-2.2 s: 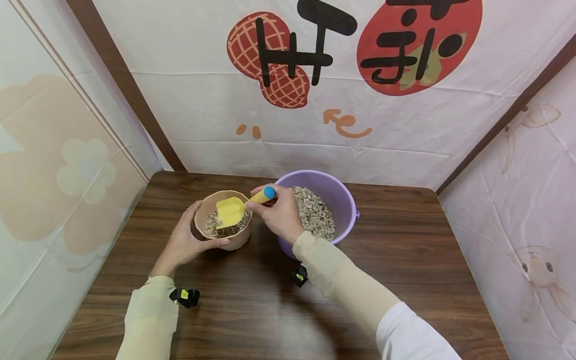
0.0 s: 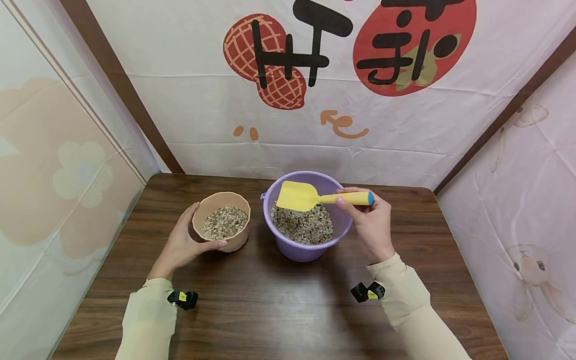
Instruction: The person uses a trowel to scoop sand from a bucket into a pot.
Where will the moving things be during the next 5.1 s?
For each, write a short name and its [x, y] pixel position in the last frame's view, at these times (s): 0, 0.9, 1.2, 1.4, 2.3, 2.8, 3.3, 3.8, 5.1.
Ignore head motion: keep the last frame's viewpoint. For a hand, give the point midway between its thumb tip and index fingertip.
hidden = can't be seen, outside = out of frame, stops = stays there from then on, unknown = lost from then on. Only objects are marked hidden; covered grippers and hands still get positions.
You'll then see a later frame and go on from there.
yellow plastic trowel with blue handle tip: [324, 199] [345, 203] [347, 204] [347, 205] [347, 209] [346, 206] [342, 197] [336, 190] [317, 202]
right hand: [328, 193] [349, 199] [351, 199] [351, 201] [351, 204] [345, 200] [338, 191] [332, 184] [311, 195]

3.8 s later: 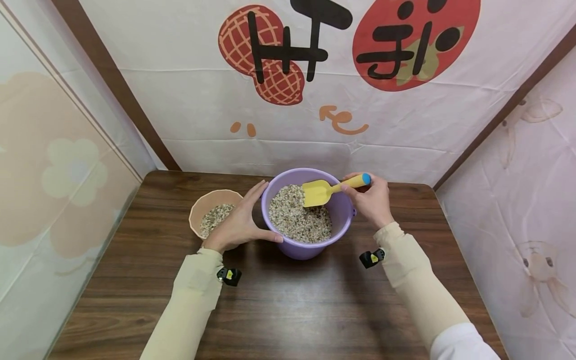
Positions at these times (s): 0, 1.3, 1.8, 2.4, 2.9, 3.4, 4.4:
yellow plastic trowel with blue handle tip: [335, 188] [316, 200] [314, 204] [323, 198] [332, 198] stops
right hand: [331, 182] [310, 193] [313, 195] [328, 189] [341, 190] stops

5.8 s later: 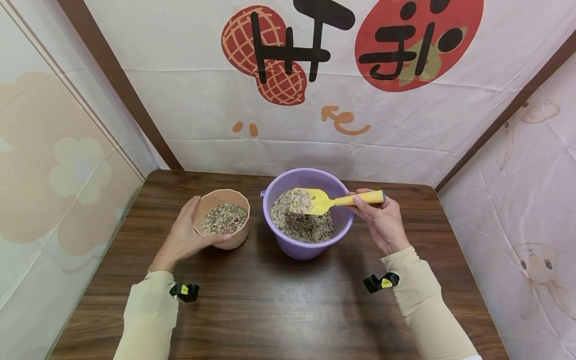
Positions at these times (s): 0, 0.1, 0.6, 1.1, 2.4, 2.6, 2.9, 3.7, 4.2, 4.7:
yellow plastic trowel with blue handle tip: [336, 202] [336, 202] [326, 198] [287, 193] [243, 193] [246, 192] [253, 192] [263, 192] [274, 190] [297, 189]
right hand: [344, 194] [344, 195] [335, 190] [295, 185] [237, 184] [240, 184] [245, 183] [254, 185] [271, 181] [301, 180]

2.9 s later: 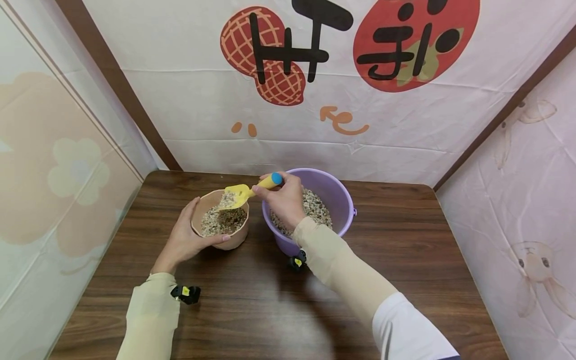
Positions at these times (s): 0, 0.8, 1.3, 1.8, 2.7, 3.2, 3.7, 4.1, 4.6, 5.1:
yellow plastic trowel with blue handle tip: [252, 192] [263, 192] [273, 189] [296, 188] [335, 197] [348, 200] stops
right hand: [244, 183] [253, 185] [270, 181] [300, 180] [342, 191] [352, 195] stops

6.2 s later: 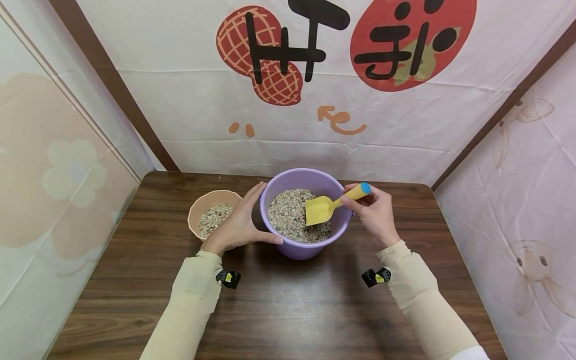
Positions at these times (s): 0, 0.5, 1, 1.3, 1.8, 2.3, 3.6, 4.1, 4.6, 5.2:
yellow plastic trowel with blue handle tip: [337, 203] [327, 206] [323, 209] [322, 208] [317, 210] [314, 206] [316, 198] [329, 196] [336, 199] [336, 199]
right hand: [332, 192] [322, 199] [316, 200] [316, 198] [312, 200] [308, 196] [324, 190] [338, 188] [345, 192] [345, 192]

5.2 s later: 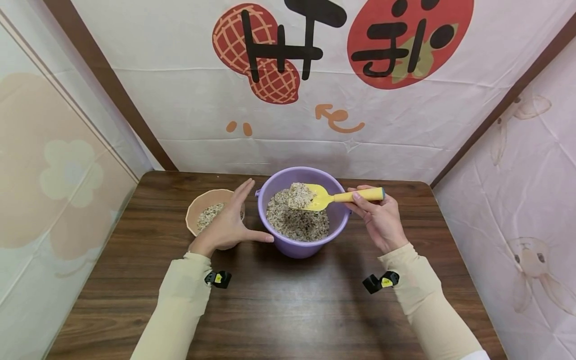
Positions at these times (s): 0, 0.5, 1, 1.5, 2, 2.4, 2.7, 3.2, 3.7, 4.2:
yellow plastic trowel with blue handle tip: [334, 198] [334, 198] [333, 197] [331, 196] [299, 195] [267, 198] [251, 201] [240, 207] [245, 209] [251, 206]
left hand: [251, 207] [206, 207] [194, 217] stops
right hand: [343, 191] [343, 191] [342, 191] [340, 189] [308, 188] [274, 190] [255, 192] [238, 198] [239, 201] [242, 202]

